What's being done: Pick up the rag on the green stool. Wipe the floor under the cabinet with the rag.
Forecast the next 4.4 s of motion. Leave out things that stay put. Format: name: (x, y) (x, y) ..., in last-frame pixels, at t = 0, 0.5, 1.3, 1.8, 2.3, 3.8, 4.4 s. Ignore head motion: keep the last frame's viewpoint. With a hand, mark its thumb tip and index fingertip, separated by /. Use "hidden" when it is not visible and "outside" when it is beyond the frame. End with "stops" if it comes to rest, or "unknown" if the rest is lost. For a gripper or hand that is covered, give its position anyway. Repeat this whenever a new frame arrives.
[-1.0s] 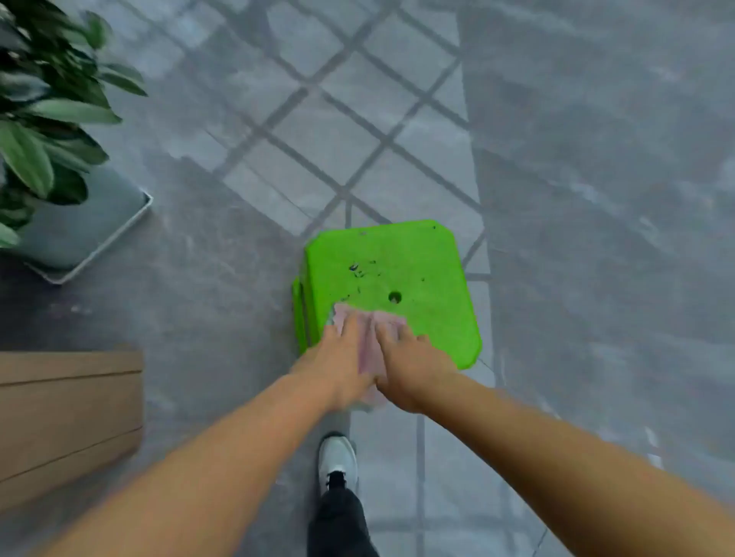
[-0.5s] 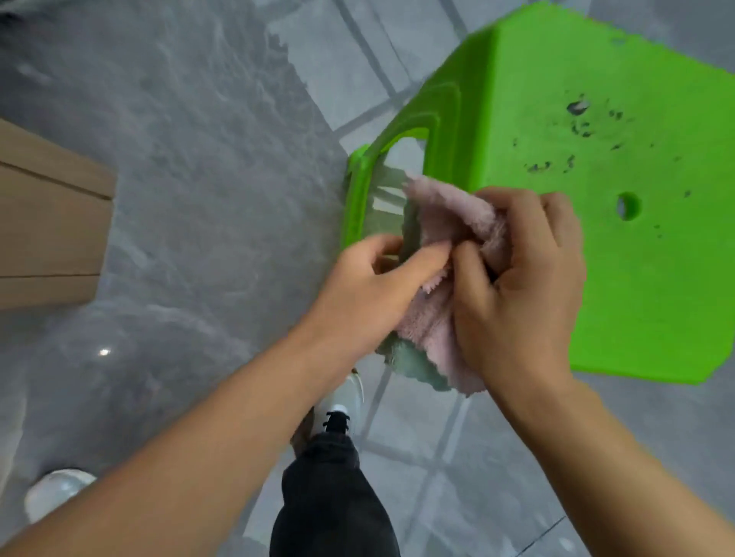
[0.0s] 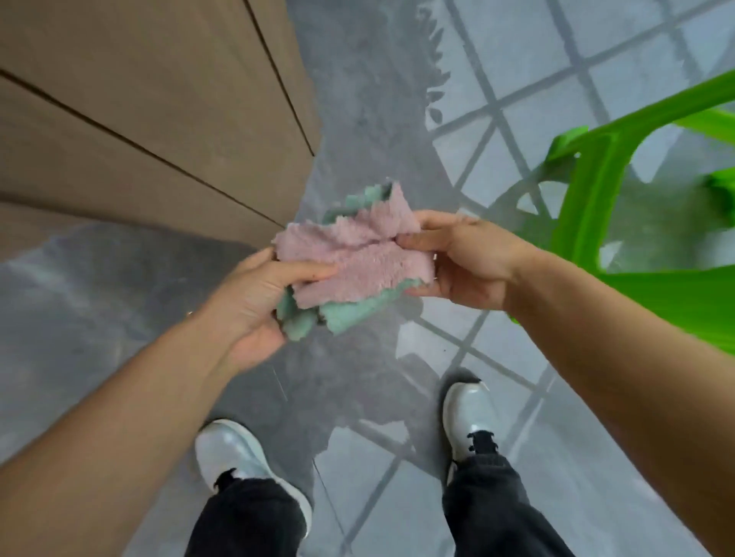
pink and green rag: (350, 261) (330, 215) (334, 159) (349, 140) (364, 124) (131, 234) (103, 229)
left hand: (337, 273)/(339, 245) (305, 257)/(309, 249) (340, 285)/(279, 267) (339, 289)/(278, 285) (321, 310)/(248, 303) (308, 314)/(231, 340) (309, 313)/(232, 338)
right hand: (397, 246)/(383, 231) (370, 182)/(352, 194) (308, 217)/(322, 171) (331, 184)/(325, 147) (350, 161)/(345, 124) (129, 275)/(96, 223) (117, 272)/(112, 224)

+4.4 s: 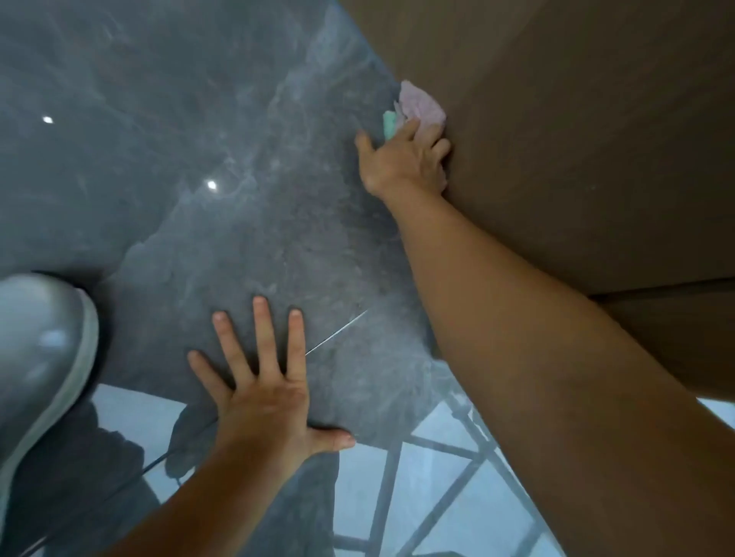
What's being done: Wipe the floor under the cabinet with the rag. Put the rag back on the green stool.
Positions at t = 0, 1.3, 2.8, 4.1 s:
pink and green rag: (416, 117) (558, 394) (443, 461) hidden
left hand: (363, 438)/(285, 309) (360, 432)/(281, 306) (453, 489)/(439, 465) unknown
right hand: (359, 133)/(415, 126) (511, 402)/(551, 399) (463, 457)/(466, 439) unknown

